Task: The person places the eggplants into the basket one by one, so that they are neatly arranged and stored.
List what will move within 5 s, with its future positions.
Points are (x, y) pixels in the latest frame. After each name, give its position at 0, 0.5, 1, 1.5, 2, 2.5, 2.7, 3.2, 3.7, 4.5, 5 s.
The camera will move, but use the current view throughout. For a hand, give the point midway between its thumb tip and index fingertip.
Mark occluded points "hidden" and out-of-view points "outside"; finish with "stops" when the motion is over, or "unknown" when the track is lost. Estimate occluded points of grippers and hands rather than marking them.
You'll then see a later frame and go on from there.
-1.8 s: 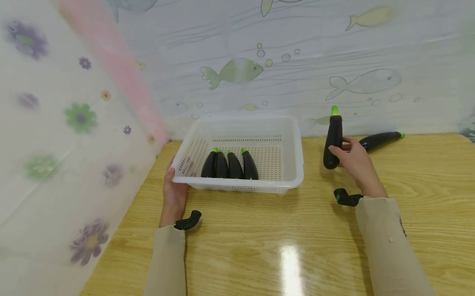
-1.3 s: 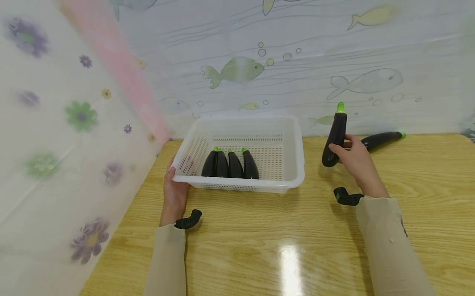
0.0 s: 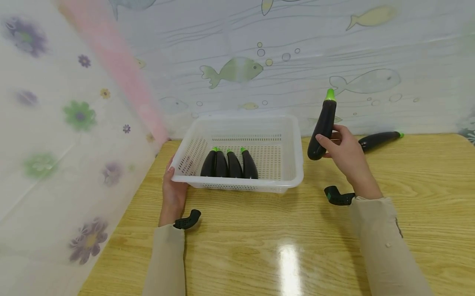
dark purple eggplant with green stem: (323, 127) (315, 125) (302, 129) (294, 134) (290, 136) (275, 145) (275, 143) (272, 143) (268, 144) (261, 151) (260, 155)
right hand: (322, 129) (311, 128) (298, 132) (291, 137) (288, 137) (275, 145) (275, 143) (271, 142) (268, 144) (261, 149) (259, 157)

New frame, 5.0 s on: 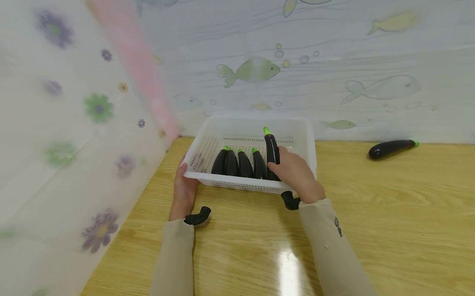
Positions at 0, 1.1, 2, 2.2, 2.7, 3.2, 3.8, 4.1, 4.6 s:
dark purple eggplant with green stem: (272, 155) (269, 164) (272, 166) stops
right hand: (271, 158) (269, 166) (268, 162) (268, 161) (267, 160) (260, 161) (256, 164) (253, 164) (270, 161)

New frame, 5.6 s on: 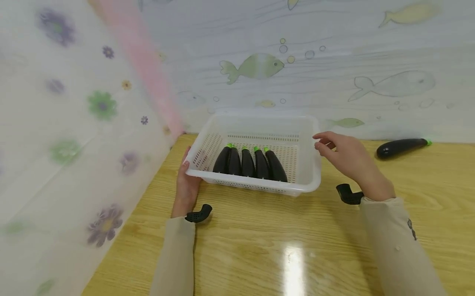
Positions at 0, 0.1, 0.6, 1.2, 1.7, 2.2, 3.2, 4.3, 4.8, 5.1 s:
dark purple eggplant with green stem: (402, 147) (402, 147) (402, 147) (402, 147) (402, 147) (403, 145) (408, 151) (396, 157) (392, 159) (390, 157)
right hand: (312, 142) (316, 141) (338, 139) (364, 137) (376, 140) (368, 149) (386, 151) (391, 152) stops

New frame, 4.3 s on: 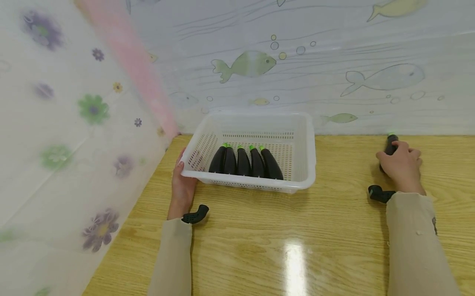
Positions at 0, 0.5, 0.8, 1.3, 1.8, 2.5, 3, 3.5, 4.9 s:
dark purple eggplant with green stem: (390, 151) (386, 153) (384, 152) (386, 139) (385, 127) (370, 119) (357, 118) (349, 119) (306, 133)
right hand: (385, 147) (386, 148) (387, 145) (390, 133) (386, 119) (371, 113) (361, 112) (352, 113) (306, 123)

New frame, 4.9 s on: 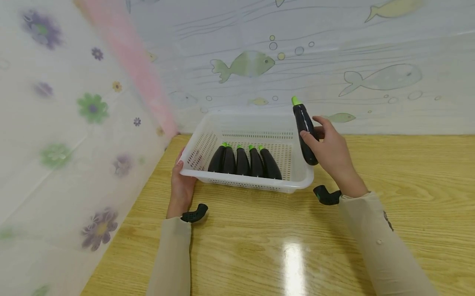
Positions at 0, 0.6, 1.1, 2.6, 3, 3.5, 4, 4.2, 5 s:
dark purple eggplant with green stem: (306, 132) (302, 133) (292, 139) (288, 148) (287, 151) (285, 155) (284, 158) stops
right hand: (305, 123) (302, 123) (288, 134) (280, 145) (278, 150) (276, 157) (276, 160) stops

